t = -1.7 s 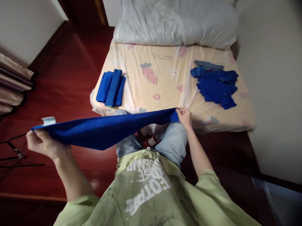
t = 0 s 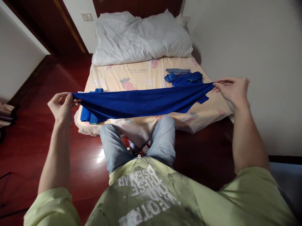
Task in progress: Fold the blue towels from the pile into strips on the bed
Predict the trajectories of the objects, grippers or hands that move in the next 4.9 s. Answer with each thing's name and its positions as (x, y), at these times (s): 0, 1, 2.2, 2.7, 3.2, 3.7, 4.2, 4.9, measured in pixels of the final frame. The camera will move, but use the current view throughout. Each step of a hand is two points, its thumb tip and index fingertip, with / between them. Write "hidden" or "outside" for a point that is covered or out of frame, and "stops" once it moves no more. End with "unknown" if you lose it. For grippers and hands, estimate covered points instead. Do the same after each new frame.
blue towel: (141, 102) (146, 83) (144, 109) (143, 112) (142, 106) stops
left hand: (73, 94)/(72, 95) (88, 62)/(86, 62) (110, 105)/(111, 105) (115, 98)/(113, 99) (110, 93)/(108, 92) (118, 97)/(115, 93) (117, 132)/(117, 128) (115, 135)/(113, 130)
right hand: (211, 83)/(213, 83) (200, 63)/(200, 63) (181, 103)/(180, 102) (173, 94)/(172, 94) (172, 88)/(172, 89) (168, 95)/(171, 92) (171, 112)/(172, 108) (147, 116)/(146, 116)

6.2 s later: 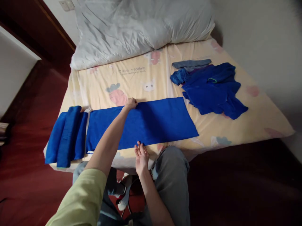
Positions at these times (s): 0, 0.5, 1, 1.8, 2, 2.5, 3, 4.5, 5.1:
blue towel: (140, 123) (139, 123) (135, 122) (52, 177) (47, 225) (91, 185) (87, 103) (127, 130) (128, 130)
left hand: (137, 104)/(137, 105) (135, 102)/(136, 101) (122, 89)/(122, 89) unknown
right hand: (141, 143)/(141, 143) (142, 145)/(141, 145) (153, 146)/(151, 148) unknown

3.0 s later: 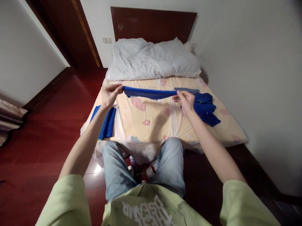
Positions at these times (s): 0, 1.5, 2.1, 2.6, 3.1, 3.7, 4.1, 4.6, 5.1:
blue towel: (150, 94) (145, 122) (144, 123) (144, 125) (144, 125) (145, 124) (144, 122) stops
left hand: (122, 86)/(121, 86) (128, 137)/(127, 139) (131, 121)/(130, 124) (130, 108)/(130, 109) (132, 109)/(132, 108) (131, 107)/(130, 108) (130, 104)/(130, 105) (138, 121)/(139, 116) (128, 137)/(131, 133)
right hand: (176, 90)/(176, 94) (159, 138)/(162, 138) (156, 121)/(159, 125) (155, 109)/(154, 110) (153, 109)/(153, 109) (153, 108)/(155, 109) (154, 105)/(155, 106) (151, 118)/(149, 113) (161, 136)/(157, 132)

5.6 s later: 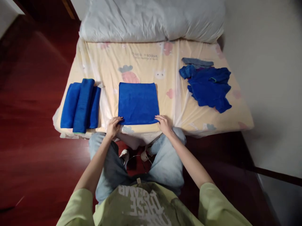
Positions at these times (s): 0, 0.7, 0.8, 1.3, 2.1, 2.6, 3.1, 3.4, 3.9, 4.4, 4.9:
left hand: (119, 124)/(124, 121) (120, 117)/(121, 116) (119, 116)/(120, 117) (118, 116)/(119, 118) (118, 115)/(119, 116) (118, 115)/(118, 116) (119, 116)/(118, 116) (119, 117)/(121, 118) (123, 120)/(123, 115) (121, 119)/(123, 114) (117, 119)/(120, 113)
right hand: (159, 122)/(153, 119) (161, 116)/(161, 115) (161, 116)/(161, 116) (161, 114)/(160, 114) (161, 113)/(159, 113) (161, 113)/(159, 113) (159, 112)/(159, 114) (160, 115)/(159, 115) (157, 119)/(154, 115) (157, 120)/(155, 113) (158, 119)/(157, 113)

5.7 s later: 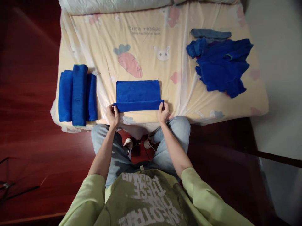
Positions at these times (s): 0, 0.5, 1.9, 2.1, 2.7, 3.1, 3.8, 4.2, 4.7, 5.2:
left hand: (114, 106)/(114, 105) (116, 106)/(115, 106) (118, 108)/(120, 106) (119, 109)/(121, 104) (120, 110)/(121, 103) (117, 110)/(119, 102) (115, 106)/(114, 105) (116, 107)/(114, 106) (117, 107)/(115, 106) (118, 108)/(118, 107)
right hand: (162, 103)/(161, 103) (162, 103)/(161, 104) (161, 106)/(156, 104) (160, 108)/(156, 103) (159, 110)/(158, 101) (159, 107)/(159, 101) (161, 103)/(161, 104) stops

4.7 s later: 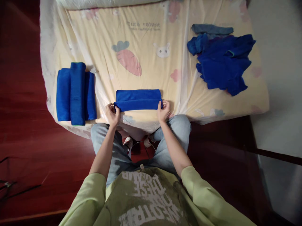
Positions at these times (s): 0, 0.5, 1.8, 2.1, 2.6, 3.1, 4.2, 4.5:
blue towel: (139, 100) (139, 100) (139, 104) (138, 104) (138, 104) (140, 104) (115, 103) (102, 101)
left hand: (116, 106)/(114, 105) (117, 107)/(117, 106) (114, 105)/(114, 103) (115, 104)/(113, 101) (115, 103)/(114, 100) (121, 110)/(122, 104) (107, 127)/(113, 124) (104, 123)/(108, 119)
right hand: (161, 101)/(162, 103) (161, 103)/(159, 103) (162, 102)/(162, 100) (162, 102)/(160, 102) (161, 102)/(162, 101) (159, 108)/(156, 104) (127, 81)/(124, 83) (104, 77)/(100, 80)

